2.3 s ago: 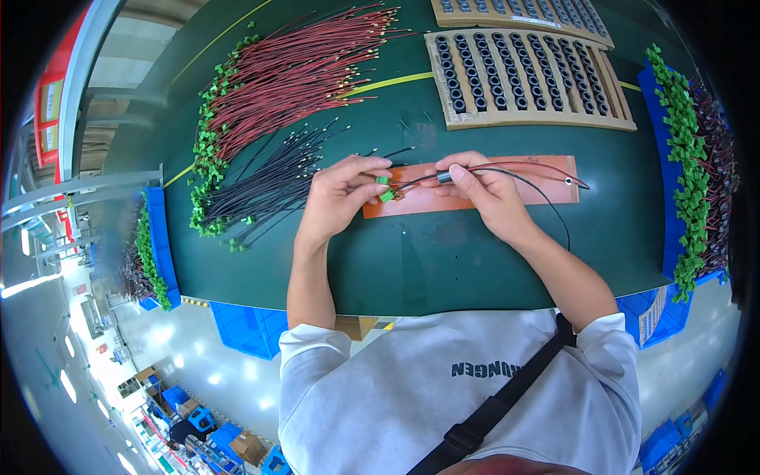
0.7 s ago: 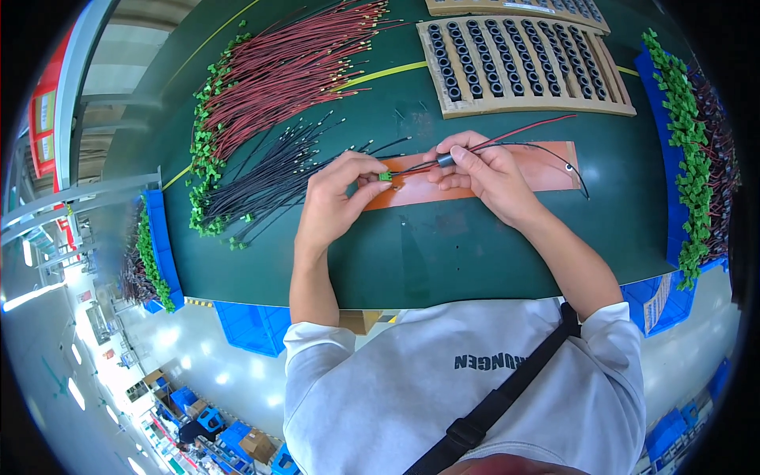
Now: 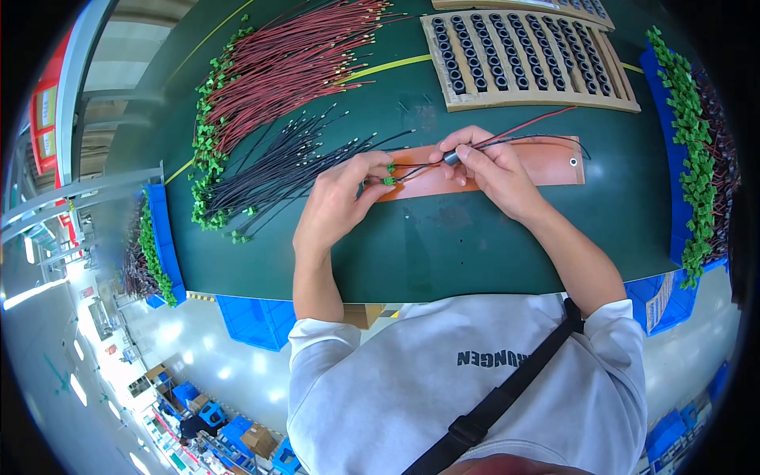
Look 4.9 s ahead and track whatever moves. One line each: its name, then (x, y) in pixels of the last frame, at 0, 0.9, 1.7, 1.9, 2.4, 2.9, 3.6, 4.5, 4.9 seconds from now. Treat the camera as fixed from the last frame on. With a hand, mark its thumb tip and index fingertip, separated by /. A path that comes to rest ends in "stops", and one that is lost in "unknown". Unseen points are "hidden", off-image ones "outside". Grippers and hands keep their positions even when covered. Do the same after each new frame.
red and black wire pair with green connectors and ferrite core: (451, 158) (433, 178) (446, 179) (450, 172) (451, 172) (449, 165) (453, 157) stops
left hand: (386, 184)/(387, 160) (423, 207)/(446, 185) (312, 160)/(315, 141) (374, 172)/(370, 161) (423, 181)/(412, 173) (417, 198)/(411, 190) (340, 160)/(356, 160) (378, 177)/(378, 168) (391, 187)/(388, 170)
right hand: (460, 148)/(443, 149) (432, 187)/(428, 177) (443, 165)/(448, 167) (443, 148)/(442, 158) (444, 151)/(442, 158) (444, 145)/(440, 155) (459, 140)/(443, 145) (465, 140)/(449, 146) (466, 140)/(451, 145)

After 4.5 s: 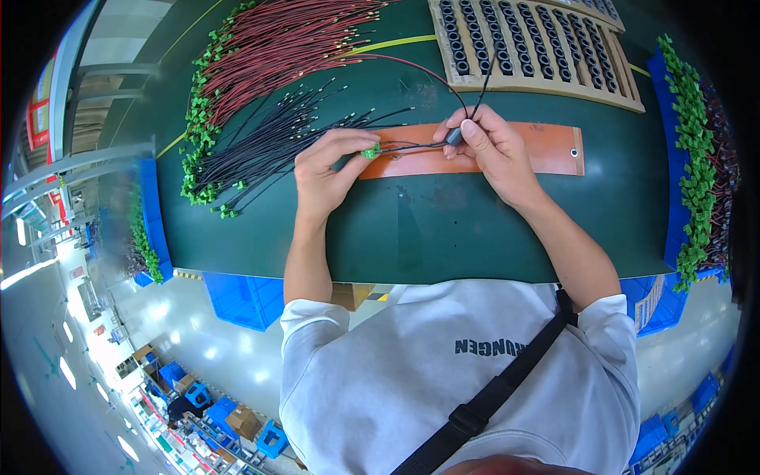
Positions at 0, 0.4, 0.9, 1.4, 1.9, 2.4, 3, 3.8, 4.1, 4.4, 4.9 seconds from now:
red and black wire pair with green connectors and ferrite core: (454, 137) (456, 136) (457, 136) (457, 136) (451, 126) (443, 150) (444, 151) (453, 145) (453, 142) (451, 143) (447, 148)
left hand: (373, 153)/(374, 143) (386, 164)/(384, 146) (379, 159)/(376, 144) (378, 145)/(370, 127) (421, 152)/(444, 135) (340, 120)/(369, 94) (316, 140)/(319, 126) (372, 168)/(365, 153) (396, 193)/(384, 171) (393, 180)/(386, 164) (383, 156)/(382, 144)
right hand: (466, 121)/(449, 126) (467, 120)/(452, 125) (467, 119)/(456, 131) (466, 119)/(458, 132) (450, 136)/(438, 137) (440, 155)/(435, 159) (438, 135)/(438, 150) (456, 125)/(446, 137) (458, 123)/(448, 135) (457, 124)/(447, 135) (450, 132)/(443, 142)

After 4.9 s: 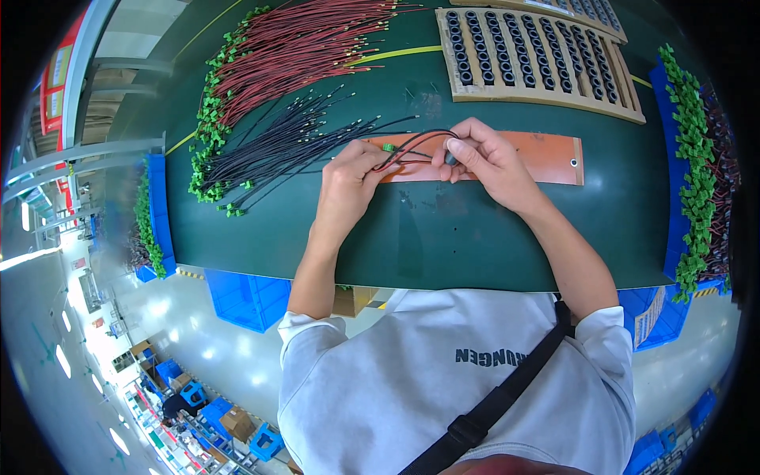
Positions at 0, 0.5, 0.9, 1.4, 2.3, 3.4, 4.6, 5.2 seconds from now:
red and black wire pair with green connectors and ferrite core: (450, 156) (451, 158) (456, 154) (455, 154) (457, 155) (453, 160) (460, 160) (480, 154)
left hand: (388, 162)/(387, 150) (396, 196)/(397, 188) (424, 174)/(424, 167) (429, 175)/(421, 175) (432, 168)/(423, 171) (443, 181)/(438, 176) (463, 170)/(455, 134) (495, 158)/(495, 161)
right hand: (453, 140)/(446, 149) (445, 139)/(445, 151) (452, 129)/(451, 148) (450, 129)/(451, 149) (450, 129)/(462, 146) (449, 132)/(457, 148) (517, 133)/(512, 130) (521, 149)/(518, 150)

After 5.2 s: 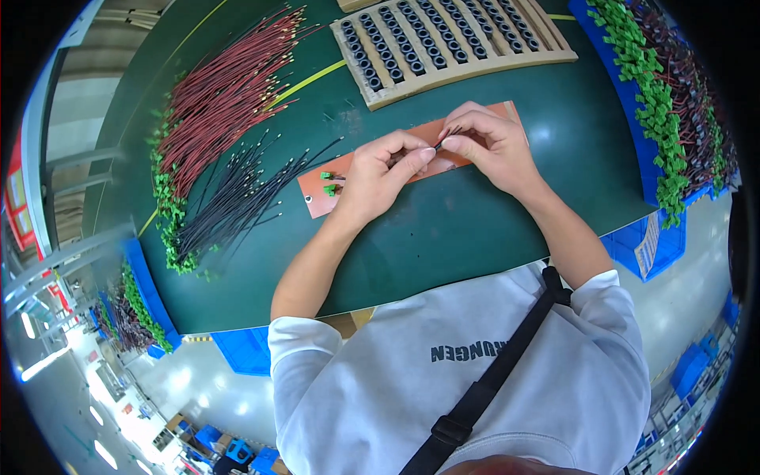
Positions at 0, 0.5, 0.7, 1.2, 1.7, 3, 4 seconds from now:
red and black wire pair with green connectors and ferrite core: (410, 154) (410, 154) (411, 154) (411, 154) (406, 160) (418, 151) (436, 142)
left hand: (426, 152)/(429, 155) (421, 153)/(423, 157) (423, 150)/(427, 154) (423, 148)/(428, 153) (338, 143)/(335, 135) (413, 159)/(408, 155) (462, 125)/(460, 117)
right hand: (448, 135)/(447, 136) (444, 132)/(446, 139) (444, 131)/(444, 141) (444, 129)/(448, 142) (463, 131)/(474, 132) (461, 137)/(472, 137) (495, 120)/(506, 128)

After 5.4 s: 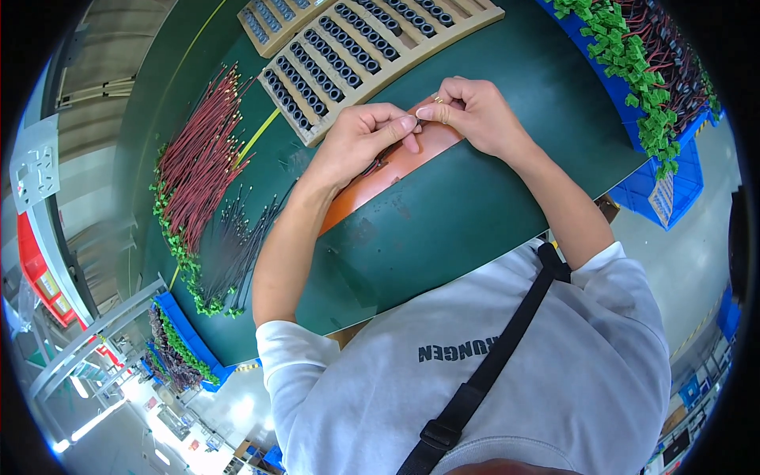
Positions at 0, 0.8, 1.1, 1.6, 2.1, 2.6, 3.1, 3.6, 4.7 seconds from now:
red and black wire pair with green connectors and ferrite core: (375, 163) (375, 163) (369, 166) (359, 164) (357, 172) (356, 171) (359, 172) (355, 169) (338, 177)
left hand: (411, 120)/(417, 132) (413, 130)/(406, 130) (377, 173)/(366, 153) (372, 164)/(362, 143) (366, 172)/(366, 151) (367, 171)/(354, 151) (374, 173)/(361, 146) (363, 169)/(366, 151) (334, 179)/(333, 189)
right hand: (418, 111)/(441, 117) (417, 110)/(441, 111) (416, 104)/(435, 109) (387, 108)/(375, 123) (396, 107)/(415, 164) (379, 113)/(370, 101) (383, 103)/(374, 122) (385, 101)/(370, 120) (355, 166)/(340, 165)

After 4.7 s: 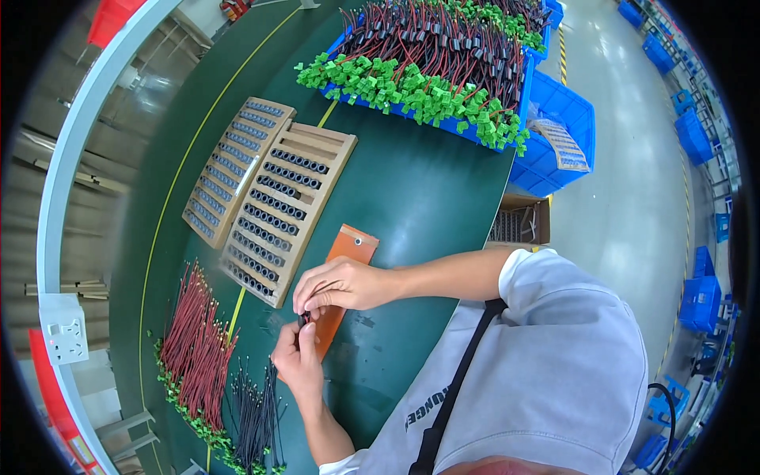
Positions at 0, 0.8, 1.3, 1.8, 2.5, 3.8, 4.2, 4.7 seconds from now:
red and black wire pair with green connectors and ferrite core: (305, 318) (501, 23) (501, 44) hidden hidden hidden hidden hidden
left hand: (305, 322)/(308, 331) (363, 317)/(359, 312) (367, 315)/(362, 310) (367, 314)/(362, 309) (370, 313)/(364, 309) (265, 442)/(252, 436) (209, 418)/(205, 414) (220, 394)/(213, 390)
right hand: (311, 303)/(301, 308) outside (503, 29)/(501, 25) (501, 59)/(515, 64) (375, 115)/(377, 109) (328, 155)/(330, 145) stops

